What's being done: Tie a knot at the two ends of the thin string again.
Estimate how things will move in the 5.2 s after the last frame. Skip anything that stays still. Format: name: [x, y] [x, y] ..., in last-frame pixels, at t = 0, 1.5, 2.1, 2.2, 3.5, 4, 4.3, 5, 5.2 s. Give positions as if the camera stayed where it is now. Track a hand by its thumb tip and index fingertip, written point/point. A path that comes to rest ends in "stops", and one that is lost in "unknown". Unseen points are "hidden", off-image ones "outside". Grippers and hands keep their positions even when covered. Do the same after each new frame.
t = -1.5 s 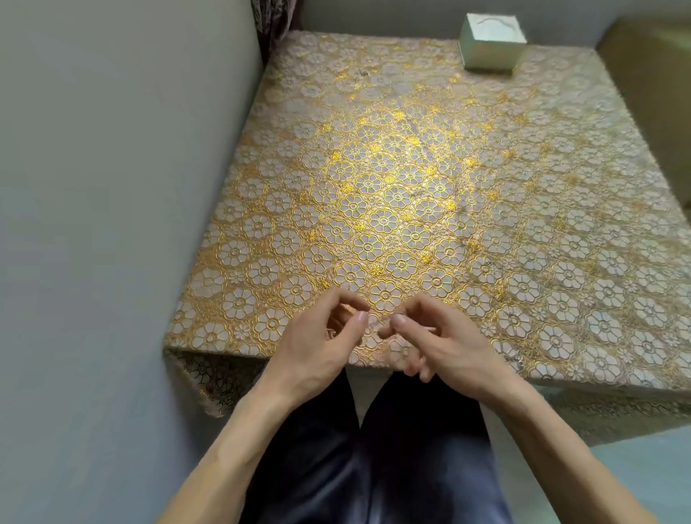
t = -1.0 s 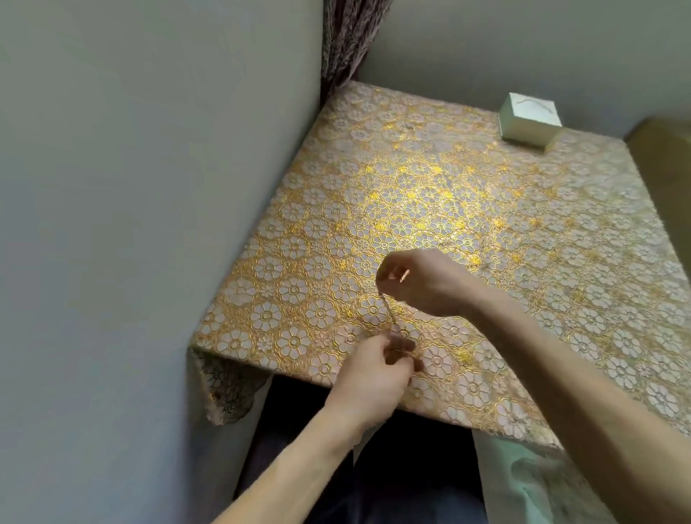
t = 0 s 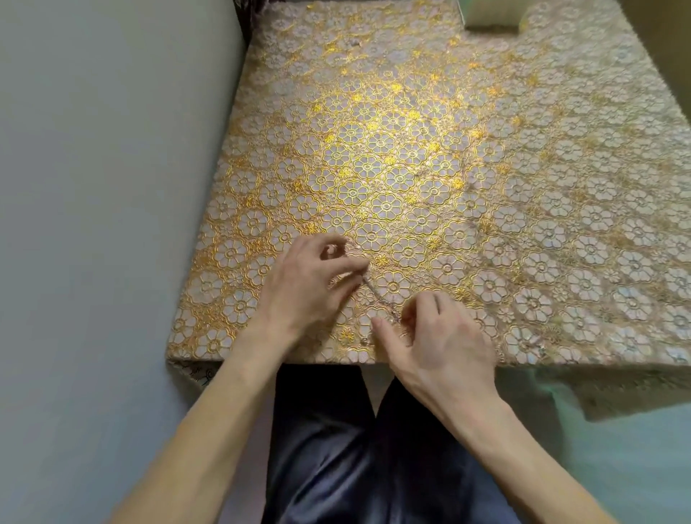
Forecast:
thin silver chain string: [379, 295] [387, 310] [382, 308] [382, 309] [391, 315] [383, 322] [389, 334] [394, 341] [395, 341]
left hand: [364, 283]/[363, 268] [376, 305]/[377, 302] [378, 305]/[379, 298] [380, 306]/[382, 299] [384, 314]/[381, 308] [379, 319]/[384, 318] [382, 325]/[395, 328] [390, 337]/[389, 338] [391, 338]/[390, 339]
right hand: [375, 314]/[409, 316] [396, 313]/[399, 301] [384, 309]/[382, 313] [385, 309]/[382, 312] [403, 324]/[401, 313] [393, 324]/[393, 324] [401, 330]/[401, 337] [405, 340]/[403, 340] [407, 337]/[405, 330]

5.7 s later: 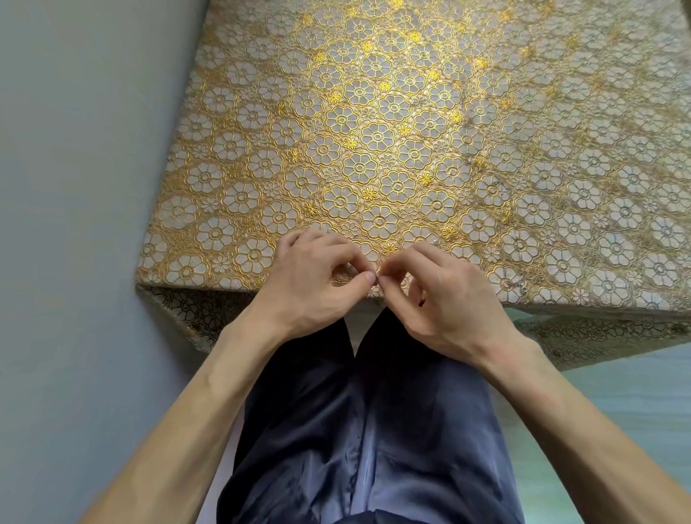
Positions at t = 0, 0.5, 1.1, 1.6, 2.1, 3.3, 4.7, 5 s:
left hand: [376, 271]/[373, 275] [370, 279]/[361, 271] [370, 279]/[366, 279] [363, 270]/[361, 272] [371, 275]/[369, 276] [362, 268]/[361, 273] stops
right hand: [380, 276]/[385, 275] [380, 275]/[384, 275] [374, 277]/[383, 279] [383, 279]/[386, 278] [375, 279]/[380, 281] [385, 278]/[389, 279] [388, 272]/[391, 270] [394, 268]/[396, 273]

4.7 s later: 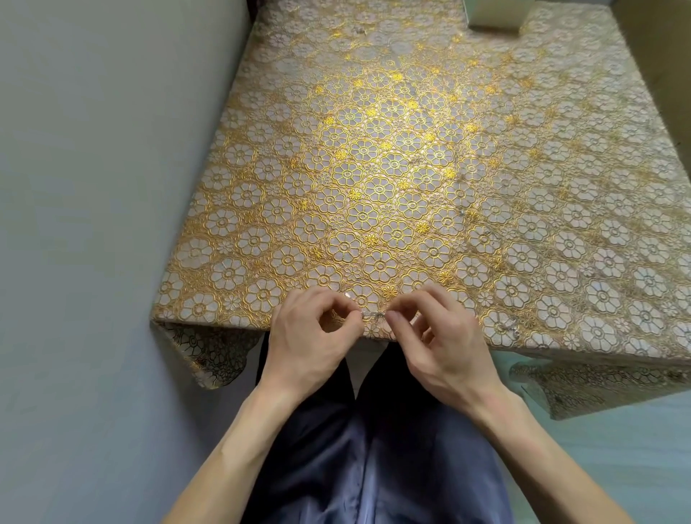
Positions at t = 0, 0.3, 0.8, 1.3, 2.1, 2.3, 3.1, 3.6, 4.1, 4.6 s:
thin silver chain string: [374, 314] [378, 315] [375, 318] [376, 319] [386, 318] [391, 313] [375, 310] [377, 313] [382, 268] [414, 198]
left hand: [358, 309]/[358, 314] [360, 309]/[358, 316] [362, 313]/[361, 318] [360, 312]/[359, 318] [358, 313]/[356, 319] [358, 312]/[356, 320] [341, 311]/[339, 312] [334, 302]/[332, 307] [339, 284]/[339, 292] [344, 225]/[356, 237]
right hand: [387, 314]/[390, 312] [394, 310]/[395, 315] [392, 300]/[394, 304] [395, 299]/[390, 287] [425, 281]/[415, 278] [425, 268]/[414, 267] [408, 316]/[404, 296] [419, 305]/[421, 305] [418, 245]/[417, 251] [446, 168]/[435, 159]

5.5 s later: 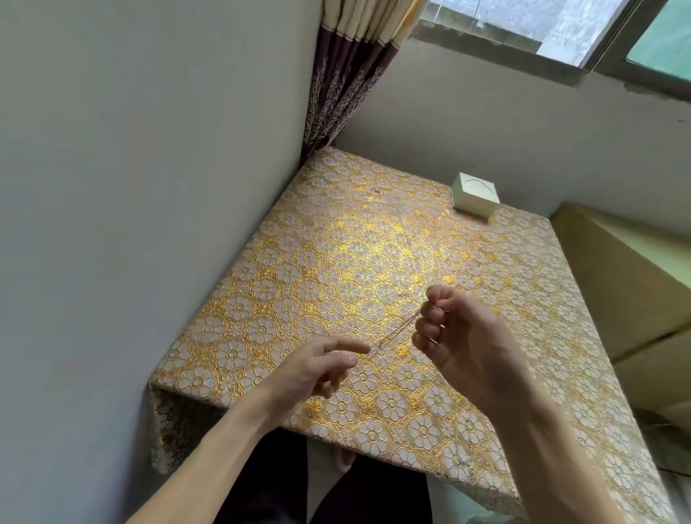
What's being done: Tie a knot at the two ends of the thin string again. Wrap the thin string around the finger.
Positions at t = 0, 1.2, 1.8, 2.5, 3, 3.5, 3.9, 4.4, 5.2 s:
thin silver chain string: [397, 330] [353, 388] [329, 428] [336, 436] [335, 450] [339, 454] [342, 464] [347, 465] [356, 467]
left hand: [362, 359]/[372, 349] [318, 380]/[320, 375] [306, 416]/[306, 415] [297, 455]/[299, 451] [292, 458]/[293, 442] [325, 448]/[332, 463] [329, 444]/[336, 451] [334, 444]/[336, 456] [319, 441]/[321, 447]
right hand: [435, 306]/[432, 300] [389, 396]/[393, 393] [341, 436]/[336, 450] [322, 438]/[312, 447] [332, 462]/[321, 466] [339, 471]/[328, 478] [340, 484]/[330, 491] [352, 483]/[343, 490] [358, 489]/[346, 494]

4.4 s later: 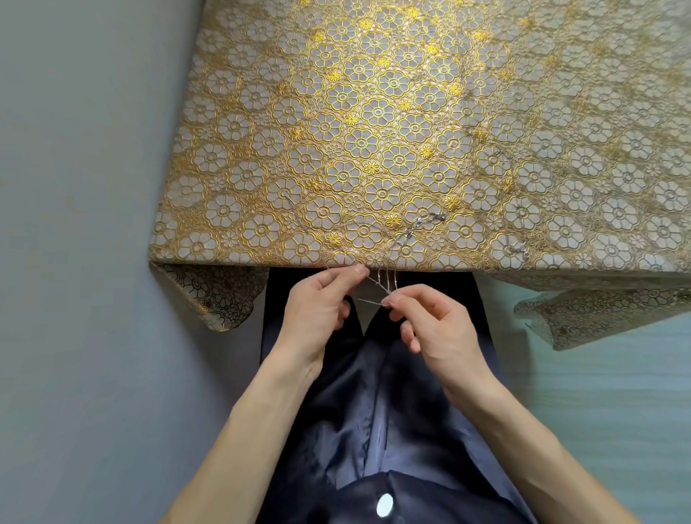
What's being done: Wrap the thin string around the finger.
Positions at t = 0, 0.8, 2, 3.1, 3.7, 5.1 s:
thin silver chain string: [383, 283] [393, 283] [376, 289] [388, 301] [382, 301] [394, 303]
left hand: [364, 268]/[369, 278] [348, 269]/[351, 275] [348, 268]/[348, 267] [342, 263]/[352, 268] [331, 261]/[340, 264] [329, 257]/[334, 263]
right hand: [393, 298]/[384, 306] [400, 301]/[389, 308] [383, 276]/[377, 285] [407, 289]/[404, 292] [398, 293]/[392, 292] [425, 278]/[417, 279]

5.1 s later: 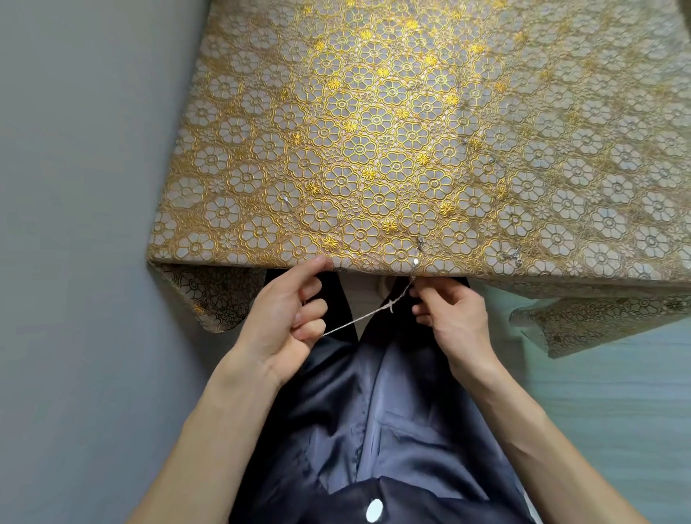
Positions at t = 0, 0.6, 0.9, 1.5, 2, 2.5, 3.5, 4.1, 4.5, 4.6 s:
thin silver chain string: [389, 306] [360, 299] [375, 302] [390, 288] [358, 190] [349, 176] [320, 161] [387, 169] [398, 181] [399, 182]
left hand: [325, 260]/[330, 266] [329, 237]/[328, 239] [337, 236]/[334, 239] [313, 220]/[322, 224] [273, 154]/[274, 169] [265, 133]/[265, 137] [307, 84]/[322, 93] [266, 120]/[276, 124] [273, 142]/[288, 153] [279, 141]/[290, 153]
right hand: [420, 283]/[412, 283] [419, 283]/[411, 280] [400, 283]/[396, 282] [420, 267]/[416, 276] [418, 173]/[414, 192] [414, 155]/[410, 173] [326, 189]/[323, 200] [415, 165]/[400, 180] [444, 170]/[420, 184] [446, 171]/[423, 185]

